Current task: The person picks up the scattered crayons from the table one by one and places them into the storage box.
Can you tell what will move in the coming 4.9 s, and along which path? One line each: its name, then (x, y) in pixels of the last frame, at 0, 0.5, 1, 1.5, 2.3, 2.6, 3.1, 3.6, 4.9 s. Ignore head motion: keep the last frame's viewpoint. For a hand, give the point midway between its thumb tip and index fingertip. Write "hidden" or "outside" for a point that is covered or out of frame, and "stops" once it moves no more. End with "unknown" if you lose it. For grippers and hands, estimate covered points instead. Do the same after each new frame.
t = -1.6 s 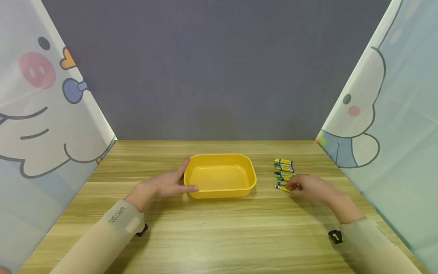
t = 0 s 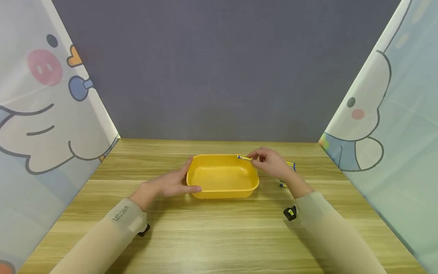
light green crayon with yellow wrapper: (246, 158) (223, 157) (205, 158) (205, 171) stops
right hand: (250, 162) (225, 159) (206, 161) (205, 173) (206, 174) (206, 173) (206, 174) (204, 163) (295, 185)

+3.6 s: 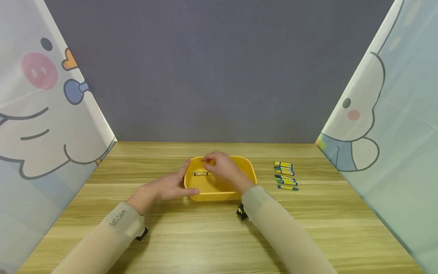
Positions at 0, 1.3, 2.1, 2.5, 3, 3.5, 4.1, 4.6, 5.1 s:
dark green crayon with yellow wrapper: (288, 187) (288, 187) (286, 188) (278, 178) (257, 167) (230, 164) (205, 167) (202, 174) (202, 177)
right hand: (201, 165) (292, 186) (290, 192) (283, 181) (260, 170) (232, 168) (205, 169) (201, 176) (202, 179)

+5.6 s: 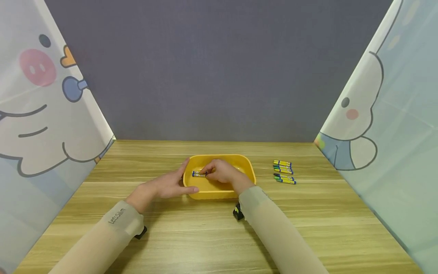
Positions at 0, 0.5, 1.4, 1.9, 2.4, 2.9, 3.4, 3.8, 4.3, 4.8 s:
teal crayon with yellow wrapper: (286, 181) (286, 181) (286, 181) (286, 181) (286, 181) (286, 181) (287, 183) (284, 181) (265, 169) (233, 165)
right hand: (201, 178) (201, 178) (232, 158) (281, 172) (296, 184) (294, 187) (294, 189) (290, 185) (272, 173) (239, 168)

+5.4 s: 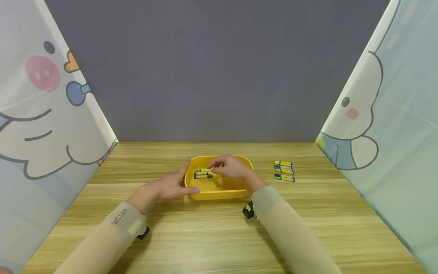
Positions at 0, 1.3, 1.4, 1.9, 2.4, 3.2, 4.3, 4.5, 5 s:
teal crayon with yellow wrapper: (206, 170) (203, 180) stops
green crayon with yellow wrapper: (285, 179) (285, 179) (285, 179) (285, 179) (285, 179) (285, 179) (284, 180) (282, 179) (265, 167)
right hand: (209, 172) (206, 182) (206, 182) (205, 173) (241, 161) (294, 181) (292, 184) (290, 182) (273, 170)

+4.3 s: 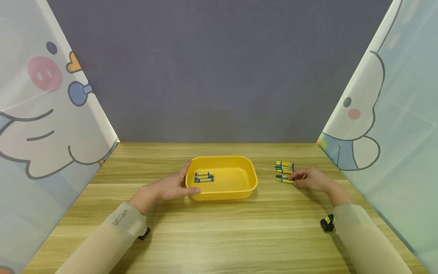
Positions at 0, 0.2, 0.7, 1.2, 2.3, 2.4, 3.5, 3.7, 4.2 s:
green crayon with yellow wrapper: (285, 180) (283, 180) (266, 168) (239, 165) (204, 179) stops
right hand: (293, 184) (291, 182) (274, 171) (246, 166) (209, 180) (208, 182) (207, 185) (206, 182) (223, 166)

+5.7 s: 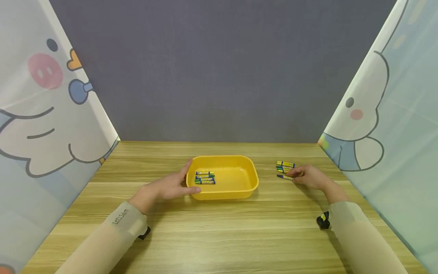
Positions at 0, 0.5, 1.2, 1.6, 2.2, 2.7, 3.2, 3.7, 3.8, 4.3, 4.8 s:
dark blue crayon with yellow wrapper: (286, 177) (277, 169) (243, 165) (217, 175) (203, 181) (204, 186) stops
right hand: (291, 181) (283, 172) (248, 169) (218, 178) (205, 184) (207, 189) (206, 189) (205, 185) (205, 181) (246, 160) (286, 167)

